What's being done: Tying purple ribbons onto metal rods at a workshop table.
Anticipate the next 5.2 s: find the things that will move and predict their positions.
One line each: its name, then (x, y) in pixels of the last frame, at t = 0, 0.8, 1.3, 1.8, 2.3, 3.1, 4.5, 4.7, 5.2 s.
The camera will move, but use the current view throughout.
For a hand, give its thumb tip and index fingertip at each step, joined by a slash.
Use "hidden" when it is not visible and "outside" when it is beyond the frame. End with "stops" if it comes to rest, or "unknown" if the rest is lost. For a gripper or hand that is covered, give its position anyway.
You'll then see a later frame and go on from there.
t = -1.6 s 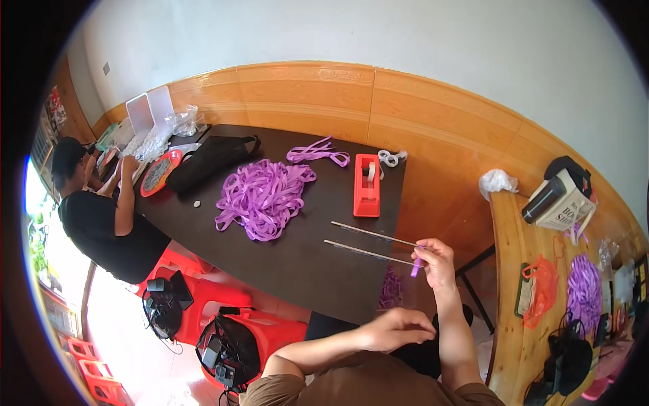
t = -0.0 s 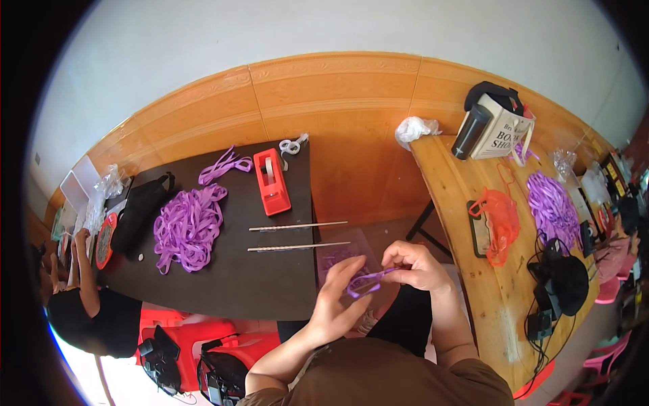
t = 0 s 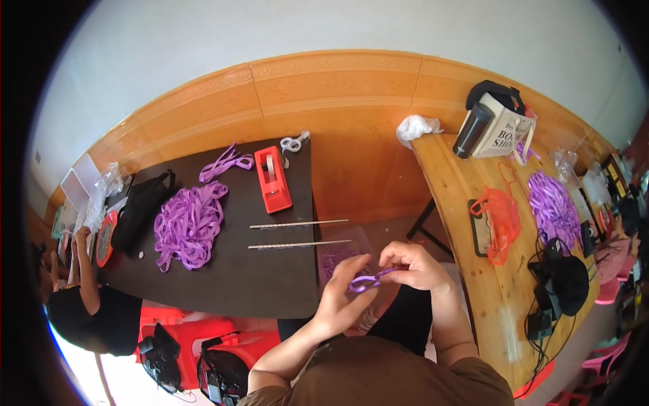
purple ribbon: (368, 280) (377, 267) (343, 227) (343, 230) (348, 250) (346, 262) (350, 275) stops
left hand: (370, 290)/(367, 260) (372, 260)/(377, 263) (345, 235)/(347, 232) (343, 238)/(346, 236) (348, 266)/(350, 266) (348, 297)/(346, 298) (347, 244)/(346, 238) (344, 243)/(341, 235) (345, 250)/(353, 248)
right hand: (386, 275)/(387, 265) (381, 249)/(377, 246) (350, 214)/(345, 211) (342, 239)/(340, 235) (348, 281)/(345, 279) (346, 289)/(347, 290) (351, 322)/(353, 323) (350, 329)/(348, 328) (350, 325)/(349, 326)

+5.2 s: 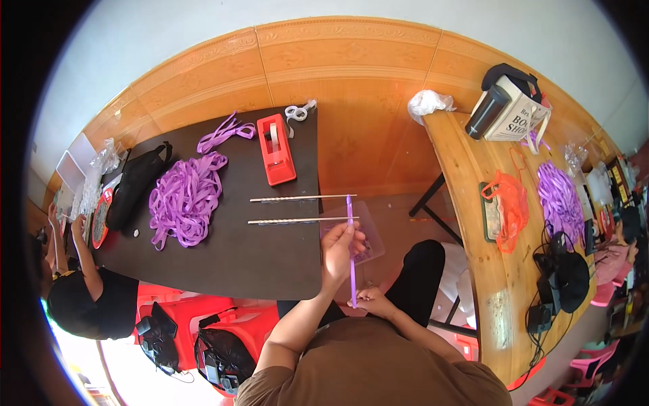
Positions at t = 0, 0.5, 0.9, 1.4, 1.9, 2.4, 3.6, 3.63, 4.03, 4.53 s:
purple ribbon: (352, 254) (351, 229) (353, 241) (346, 172) (348, 176) (351, 210) (350, 233) stops
left hand: (350, 227)/(358, 226) (353, 251)/(361, 250) (357, 265)/(367, 264) (317, 280)/(323, 263) (352, 228)/(353, 219) (352, 205)/(357, 202) (351, 227)/(353, 222) (351, 228)/(353, 223) (351, 248)/(356, 245) (355, 275)/(359, 274)
right hand: (351, 306)/(349, 306) (370, 236)/(371, 226) (351, 245)/(349, 236) (349, 175)/(349, 182) (346, 182)/(350, 186) (353, 216)/(351, 219) (351, 277)/(350, 265) (352, 279)/(351, 266) (357, 288)/(354, 272) (359, 253)/(349, 242)

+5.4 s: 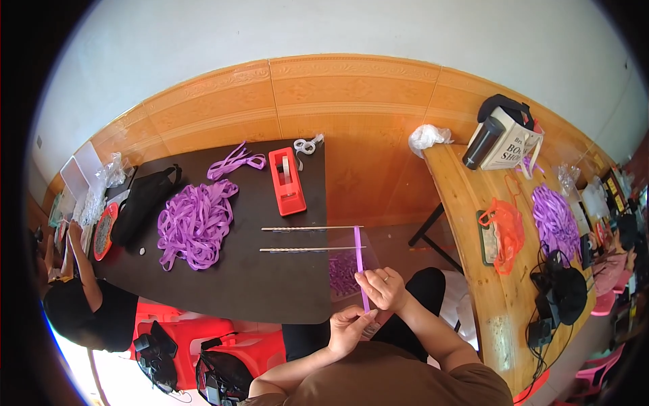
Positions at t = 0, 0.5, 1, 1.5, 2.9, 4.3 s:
purple ribbon: (361, 266) (360, 266) (361, 227) (358, 227) (357, 242) hidden
left hand: (372, 313)/(373, 319) (369, 317)/(371, 319) (365, 273)/(366, 266) (353, 236)/(347, 223) (348, 256)/(355, 251) (343, 251)/(365, 246)
right hand: (366, 286)/(360, 275) (360, 286)/(360, 278) (358, 215)/(361, 218) (351, 218)/(356, 224) (359, 259)/(358, 264) (289, 181)/(294, 190)

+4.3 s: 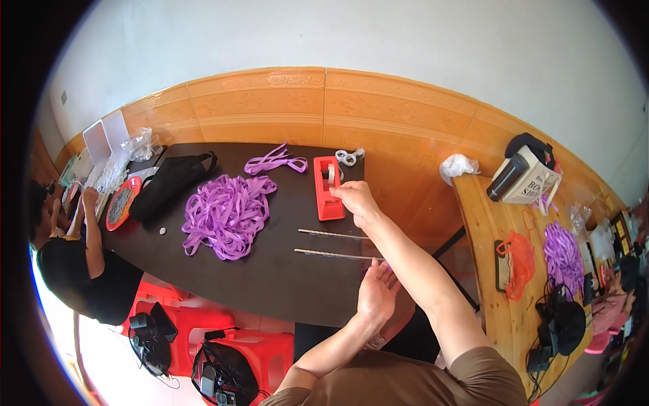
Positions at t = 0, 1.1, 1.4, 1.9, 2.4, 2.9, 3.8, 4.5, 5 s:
left hand: (373, 261)/(392, 260) (373, 264)/(389, 260) (368, 256)/(389, 260) (371, 253)/(379, 265) (371, 251)/(379, 254) (379, 250)/(380, 256) (382, 249)/(379, 258) (379, 253)/(378, 258) (385, 257)/(385, 263)
right hand: (329, 188)/(332, 198) (340, 211)/(344, 219) (394, 236)/(394, 239) (390, 252)/(394, 252) (390, 250)/(392, 251) (386, 247)/(401, 252) (394, 229)/(403, 249) (394, 254)/(390, 254) (387, 256)/(374, 256)

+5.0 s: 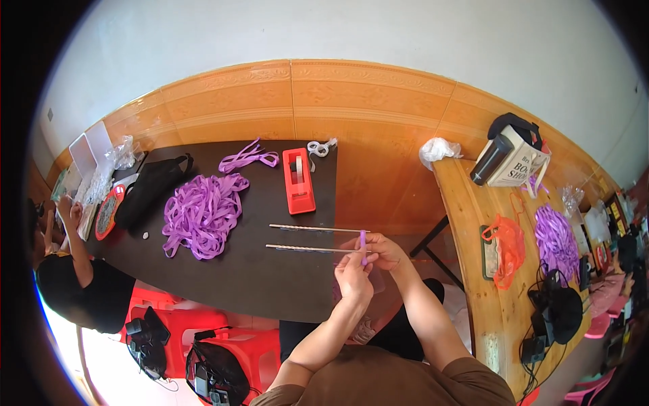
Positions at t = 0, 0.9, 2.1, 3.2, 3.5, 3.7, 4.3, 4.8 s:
left hand: (361, 249)/(362, 255) (362, 251)/(360, 256) (364, 250)/(362, 256) (360, 250)/(360, 251) (360, 251)/(360, 252) (361, 253)/(361, 256) (388, 307)/(391, 304) (333, 302)/(333, 305)
right hand: (363, 247)/(351, 248) (368, 237)/(365, 211) (362, 244)/(363, 244) (368, 237)/(364, 227) (360, 241)/(346, 233) (352, 244)/(339, 241) (363, 238)/(365, 230) (381, 253)/(387, 248)

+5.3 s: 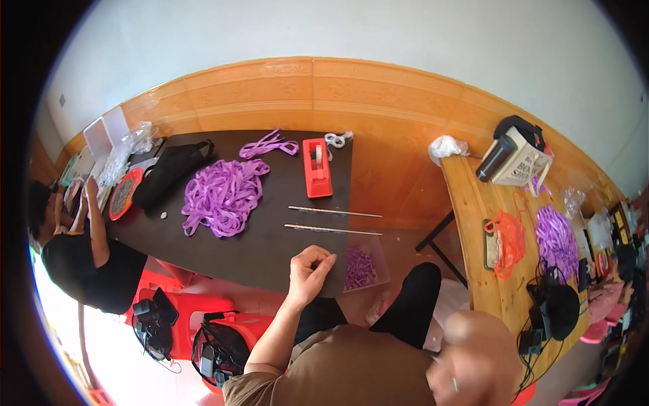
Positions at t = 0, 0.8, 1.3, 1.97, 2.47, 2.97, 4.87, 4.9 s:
purple ribbon: hidden hidden hidden (209, 125) (189, 93) (183, 63) (408, 234) (408, 233)
purple ribbon: hidden hidden hidden hidden (214, 159) (214, 137) (309, 213) (309, 213)
left hand: (331, 258)/(328, 263) (331, 261)/(328, 266) (236, 193)/(231, 191) (196, 98)/(205, 101) (189, 11)/(201, 14) outside (404, 249)/(408, 237) (405, 248)/(408, 237)
right hand: outside outside outside (421, 372)/(383, 367) (416, 277)/(420, 268) (414, 241)/(413, 228) (423, 218)/(420, 216) (422, 219)/(418, 217)

